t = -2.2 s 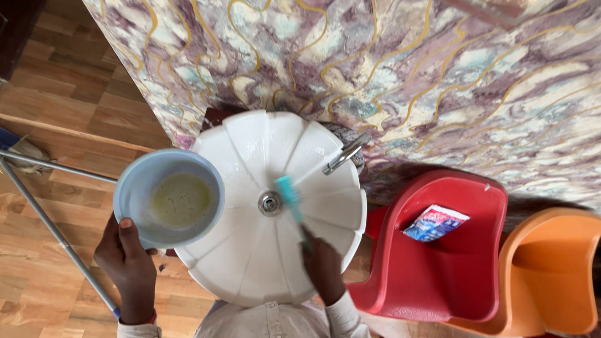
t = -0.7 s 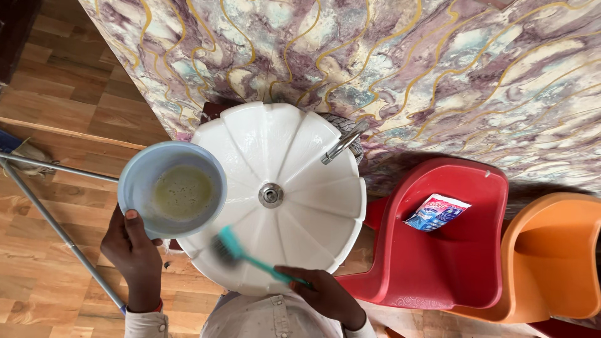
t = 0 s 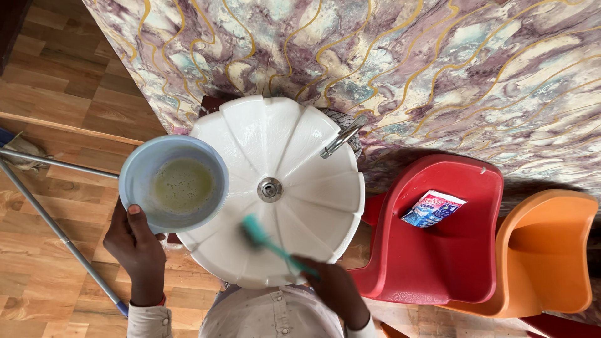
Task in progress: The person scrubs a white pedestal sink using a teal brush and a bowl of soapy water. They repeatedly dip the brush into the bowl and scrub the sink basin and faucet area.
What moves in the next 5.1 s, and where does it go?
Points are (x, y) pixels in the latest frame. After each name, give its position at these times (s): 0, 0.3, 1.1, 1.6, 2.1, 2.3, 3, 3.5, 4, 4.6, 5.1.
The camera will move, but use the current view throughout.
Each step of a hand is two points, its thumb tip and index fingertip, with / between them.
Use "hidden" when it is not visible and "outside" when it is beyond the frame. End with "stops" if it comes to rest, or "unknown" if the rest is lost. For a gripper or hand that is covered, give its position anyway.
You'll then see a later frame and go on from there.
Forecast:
teal scrub brush: (274, 248) (324, 201) (255, 220) (264, 206) (295, 189) (253, 217) (278, 190) (241, 191) (271, 151) (246, 151) (250, 168)
right hand: (304, 274)/(297, 254) (324, 241)/(330, 216) (276, 253)/(275, 231) (282, 237)/(283, 218) (306, 224)/(307, 207) (274, 244)/(270, 226) (295, 220)/(296, 203) (269, 219)/(265, 200) (279, 194)/(279, 174) (267, 184)/(267, 166) (267, 202)/(267, 184)

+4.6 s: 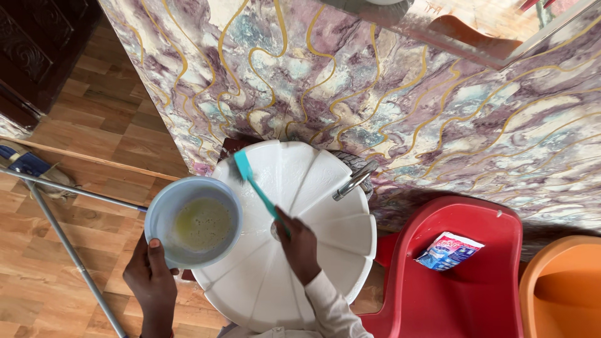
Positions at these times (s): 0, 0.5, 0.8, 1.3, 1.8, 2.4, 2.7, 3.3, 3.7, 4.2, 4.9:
teal scrub brush: (259, 192) (261, 207) (279, 234) (281, 191) (277, 199) (290, 209) (288, 208) (301, 197) (298, 211) (293, 251) (298, 248)
right hand: (277, 224)/(278, 207) (275, 241)/(276, 223) (296, 270)/(297, 250) (291, 229)/(293, 209) (288, 239)/(290, 218) (300, 245)/(303, 224) (297, 246)/(300, 224) (307, 233)/(312, 213) (305, 246)/(311, 227) (303, 289)/(307, 265) (309, 275)/(312, 255)

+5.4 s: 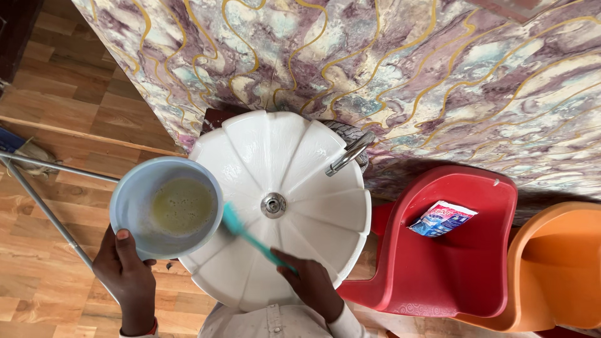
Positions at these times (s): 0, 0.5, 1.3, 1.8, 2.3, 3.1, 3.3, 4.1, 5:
teal scrub brush: (255, 242) (265, 244) (268, 221) (267, 208) (278, 218) (282, 219) (282, 162) (264, 169) (265, 197)
right hand: (281, 268)/(277, 247) (289, 275)/(285, 257) (287, 256)/(286, 235) (287, 244)/(284, 221) (295, 252)/(292, 228) (299, 250)/(297, 228) (292, 203)/(294, 181) (281, 209)/(279, 185) (279, 240)/(280, 213)

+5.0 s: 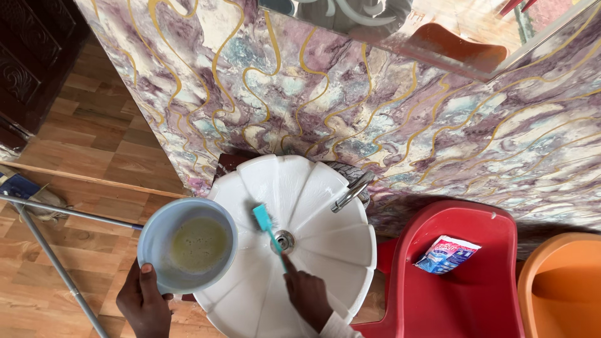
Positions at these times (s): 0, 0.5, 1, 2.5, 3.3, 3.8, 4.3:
teal scrub brush: (271, 236) (251, 213) (285, 185) (289, 185) (295, 184) (340, 196) (329, 245)
right hand: (285, 279)/(287, 251) (269, 247)/(268, 222) (294, 219)/(295, 199) (298, 216)/(300, 197) (302, 216)/(306, 197) (348, 223)/(352, 209) (349, 266)/(350, 252)

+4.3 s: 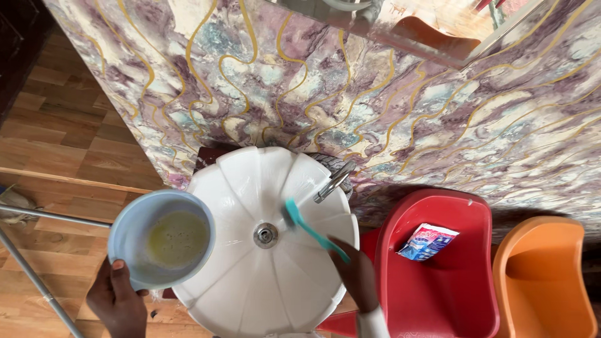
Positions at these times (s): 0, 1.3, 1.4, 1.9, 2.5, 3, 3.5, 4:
teal scrub brush: (313, 232) (334, 238) (297, 258) (328, 240) (302, 277) (300, 258) (325, 263) (312, 293)
right hand: (332, 251)/(333, 237) (351, 266)/(352, 252) (317, 279)/(320, 265) (339, 281)/(338, 258) (316, 294)/(317, 285) (307, 271)/(303, 261) (345, 269)/(340, 269) (350, 269)/(344, 269)

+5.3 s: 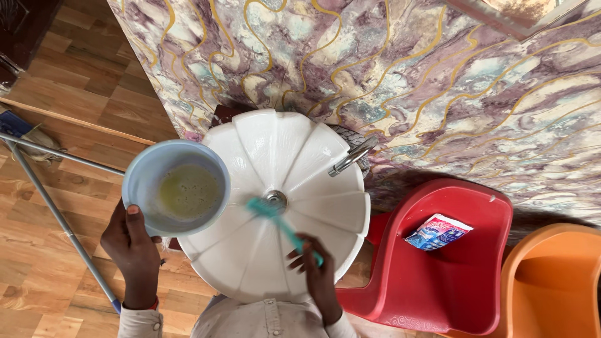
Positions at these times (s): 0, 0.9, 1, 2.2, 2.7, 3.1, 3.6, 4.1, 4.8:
teal scrub brush: (285, 228) (259, 217) (254, 198) (278, 216) (289, 222) (258, 181) (286, 214) (280, 219) (289, 198)
right hand: (306, 245)/(295, 238) (285, 240)/(278, 227) (279, 228)/(274, 213) (289, 245)/(292, 227) (305, 251)/(307, 234) (271, 217)/(273, 196) (296, 241)/(300, 226) (294, 252)/(291, 234) (297, 236)/(297, 217)

